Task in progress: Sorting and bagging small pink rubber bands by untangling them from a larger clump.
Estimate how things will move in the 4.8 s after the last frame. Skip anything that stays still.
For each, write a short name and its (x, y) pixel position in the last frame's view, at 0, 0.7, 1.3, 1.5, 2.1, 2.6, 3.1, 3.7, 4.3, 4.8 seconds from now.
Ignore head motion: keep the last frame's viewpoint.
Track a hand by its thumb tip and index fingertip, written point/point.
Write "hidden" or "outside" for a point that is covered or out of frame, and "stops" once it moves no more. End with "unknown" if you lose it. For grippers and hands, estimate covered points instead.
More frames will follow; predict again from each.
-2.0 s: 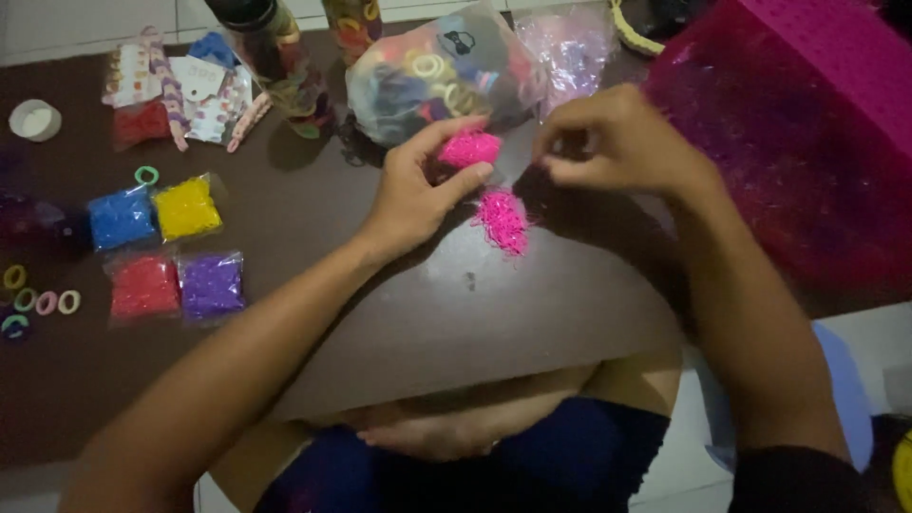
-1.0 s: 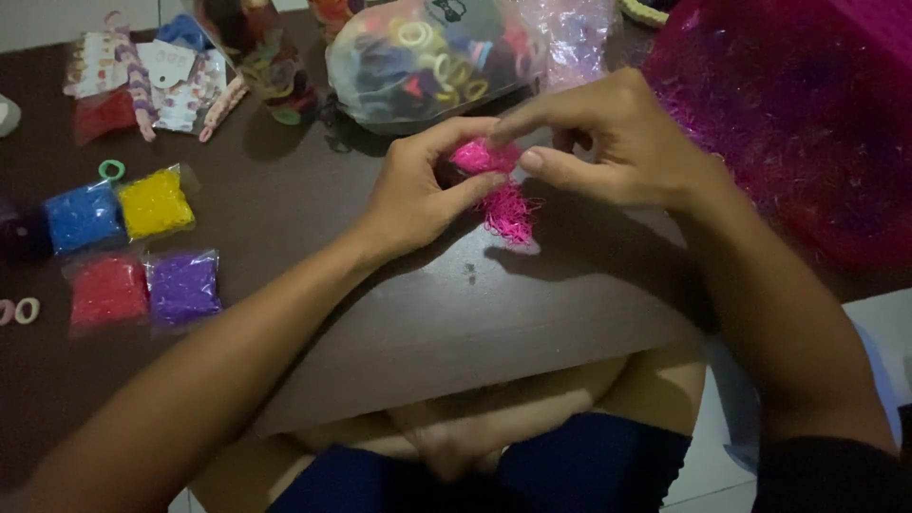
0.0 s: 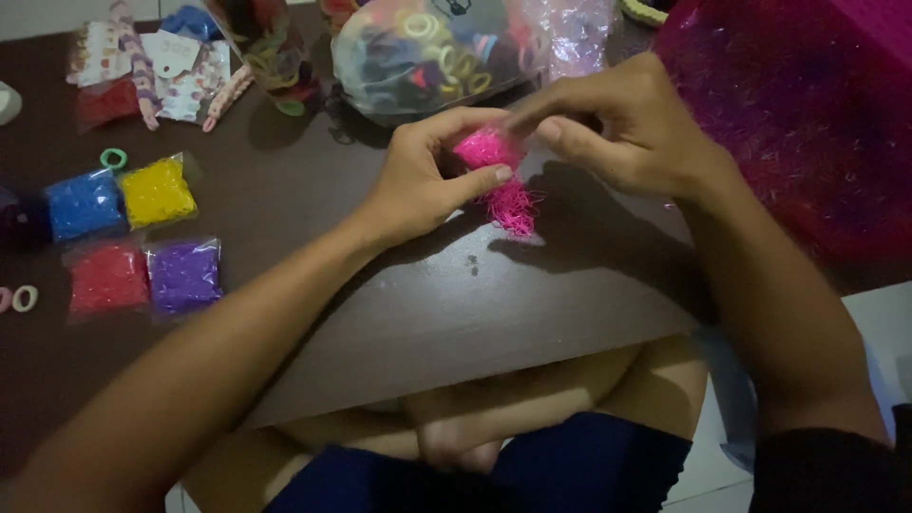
small clear bag of pink rubber bands: (489, 145) (480, 128) (460, 108) (464, 110) (466, 110) (482, 119) (491, 130) (491, 135) (489, 146) (490, 146)
left hand: (503, 179)/(513, 120) (496, 154)/(497, 98) (474, 130)/(471, 74) (478, 133)/(480, 82) (481, 131)/(482, 77) (493, 150)/(498, 94) (499, 166)/(510, 106) (499, 171)/(510, 110) (502, 179)/(514, 127) (501, 180)/(514, 128)
right hand: (543, 135)/(512, 130) (656, 26)/(601, 17) (533, 176)/(521, 167) (535, 175)/(520, 168) (536, 169)/(522, 159) (578, 68)/(598, 44) (563, 65)/(580, 46) (573, 68)/(570, 63) (550, 145)/(511, 134) (550, 146)/(513, 132)

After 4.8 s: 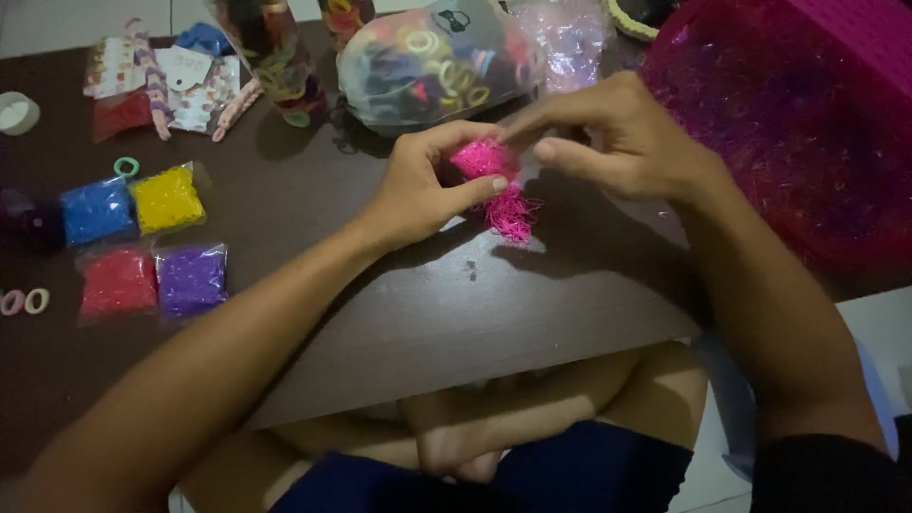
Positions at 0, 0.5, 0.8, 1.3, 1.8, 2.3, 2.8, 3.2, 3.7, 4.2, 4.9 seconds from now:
small clear bag of pink rubber bands: (486, 155) (488, 160) (489, 160) (489, 161) (444, 107) (449, 112) (455, 114) (463, 120) (479, 139) (486, 148) (484, 155)
left hand: (498, 188)/(509, 139) (500, 192)/(512, 139) (502, 192)/(513, 143) (501, 194)/(511, 147) (466, 126)/(446, 70) (469, 133)/(455, 80) (472, 138)/(462, 83) (480, 144)/(478, 87) (492, 172)/(498, 114) (496, 181)/(504, 122) (495, 187)/(504, 130)
right hand: (543, 155)/(508, 142) (543, 147)/(527, 142) (533, 147)/(519, 149) (542, 145)/(514, 149) (542, 191)/(523, 170) (537, 179)/(526, 169) (536, 185)/(524, 172) (538, 159)/(536, 154) (557, 77)/(564, 69) (553, 89)/(549, 98) (552, 177)/(525, 160)

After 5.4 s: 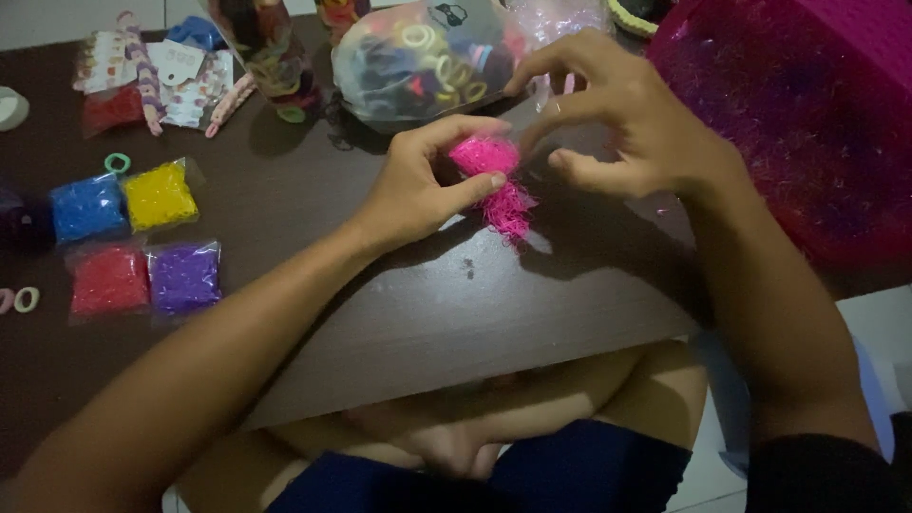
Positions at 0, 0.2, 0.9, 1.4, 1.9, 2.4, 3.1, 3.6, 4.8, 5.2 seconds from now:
small clear bag of pink rubber bands: (486, 152) (486, 154) (486, 155) (481, 157) (486, 157) (487, 163) (481, 139) (432, 60) (472, 134) (477, 144)
left hand: (494, 183)/(505, 128) (497, 185)/(507, 131) (499, 188)/(511, 133) (498, 188)/(506, 134) (498, 188)/(507, 133) (497, 194)/(508, 146) (492, 170)/(498, 107) (450, 85)/(437, 18) (481, 167)/(489, 107) (489, 175)/(502, 117)
right hand: (559, 164)/(534, 159) (555, 171)/(514, 148) (552, 166)/(517, 140) (547, 182)/(521, 176) (553, 162)/(511, 144) (537, 182)/(493, 152) (614, 84)/(564, 71) (536, 187)/(521, 178) (563, 66)/(558, 68) (530, 166)/(506, 135)

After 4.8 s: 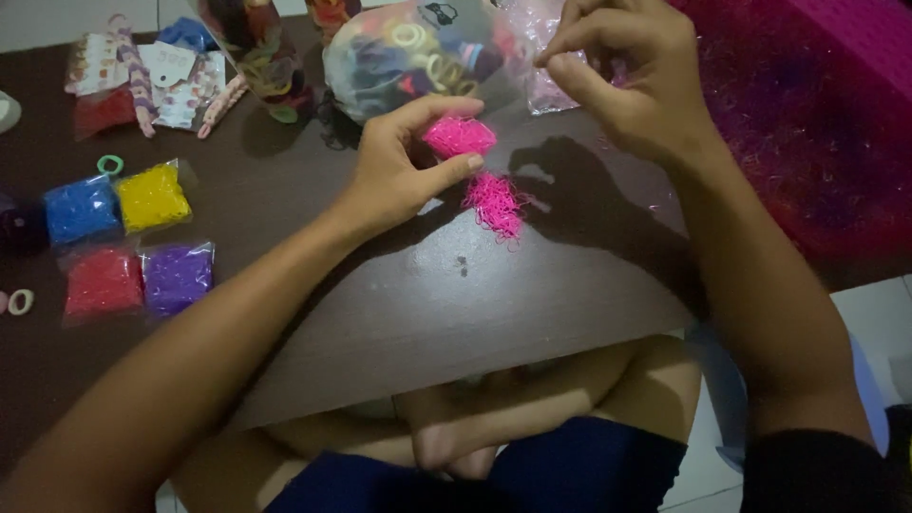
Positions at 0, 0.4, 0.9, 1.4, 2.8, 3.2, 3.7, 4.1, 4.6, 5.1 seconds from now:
small clear bag of pink rubber bands: (463, 133) (468, 142) (462, 147) (465, 146) (469, 149) (465, 152) (429, 99) (438, 102) (436, 104) (457, 118)
left hand: (473, 165)/(479, 106) (481, 173)/(492, 116) (479, 178)/(489, 123) (480, 177)/(490, 128) (479, 184)/(490, 131) (481, 184)/(492, 137) (451, 124)/(430, 58) (457, 129)/(439, 66) (456, 131)/(437, 67) (473, 146)/(470, 82)
right hand: (552, 65)/(547, 66) (520, 163)/(496, 133) (512, 161)/(490, 142) (519, 124)/(500, 132) (512, 141)/(496, 123) (519, 136)/(497, 138) (540, 148)/(489, 146) (534, 177)/(519, 175) (532, 173)/(516, 164) (564, 45)/(571, 35)

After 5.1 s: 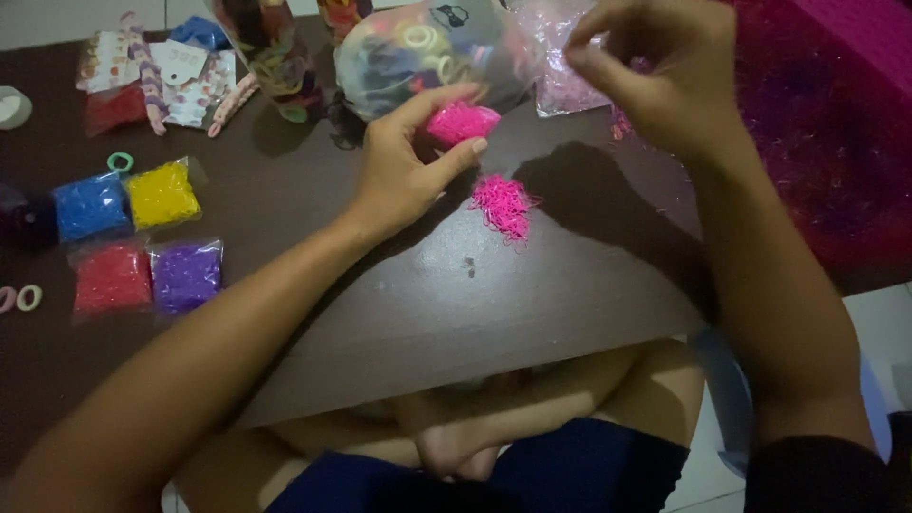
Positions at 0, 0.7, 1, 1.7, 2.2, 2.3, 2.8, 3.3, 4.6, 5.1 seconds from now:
small clear bag of pink rubber bands: (465, 120) (484, 146) (480, 153) (479, 155) (478, 156) (475, 148) (444, 104) (447, 109) (464, 123) (483, 142)
left hand: (480, 148)/(478, 85) (488, 179)/(500, 117) (491, 183)/(503, 124) (490, 189)/(502, 129) (490, 189)/(502, 129) (487, 181)/(498, 118) (466, 129)/(447, 64) (464, 136)/(451, 70) (478, 153)/(472, 88) (488, 177)/(500, 108)
right hand: (572, 49)/(578, 39) (551, 94)/(544, 111) (533, 154)/(498, 133) (540, 141)/(511, 140) (524, 151)/(496, 143) (545, 103)/(517, 116) (542, 202)/(520, 180) (538, 191)/(520, 178) (540, 156)/(537, 137) (549, 88)/(553, 64)

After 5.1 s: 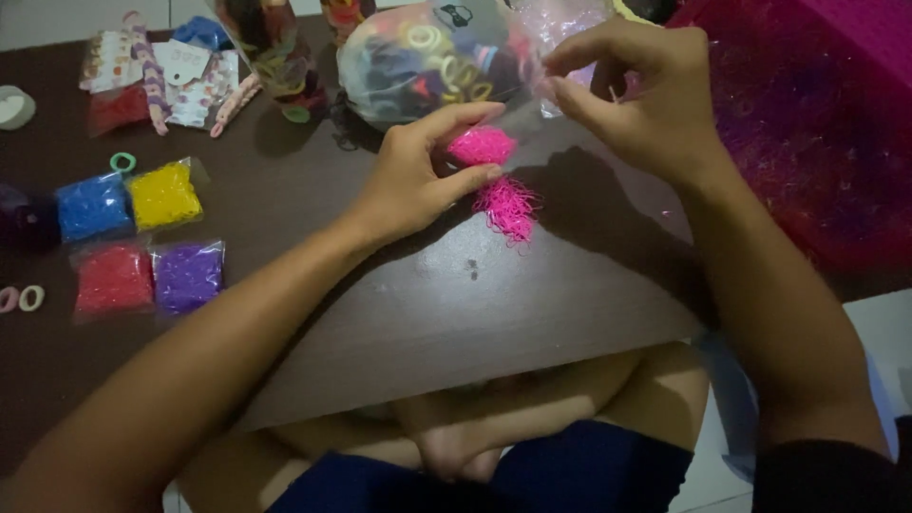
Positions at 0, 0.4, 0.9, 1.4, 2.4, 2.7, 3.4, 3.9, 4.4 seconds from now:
small clear bag of pink rubber bands: (484, 141) (482, 145) (481, 142) (481, 150) (480, 153) (477, 153) (481, 151) (432, 94) (438, 97)
left hand: (489, 176)/(501, 107) (489, 177)/(499, 110) (489, 178)/(494, 106) (493, 187)/(502, 113) (491, 186)/(503, 131) (491, 187)/(504, 131) (493, 180)/(503, 128) (457, 113)/(433, 48) (463, 121)/(443, 52)
right hand: (551, 86)/(555, 62) (540, 98)/(552, 77) (554, 93)/(552, 86) (532, 156)/(513, 146) (522, 135)/(511, 149) (520, 153)/(509, 154) (533, 117)/(518, 128) (543, 167)/(521, 159) (536, 178)/(527, 171)

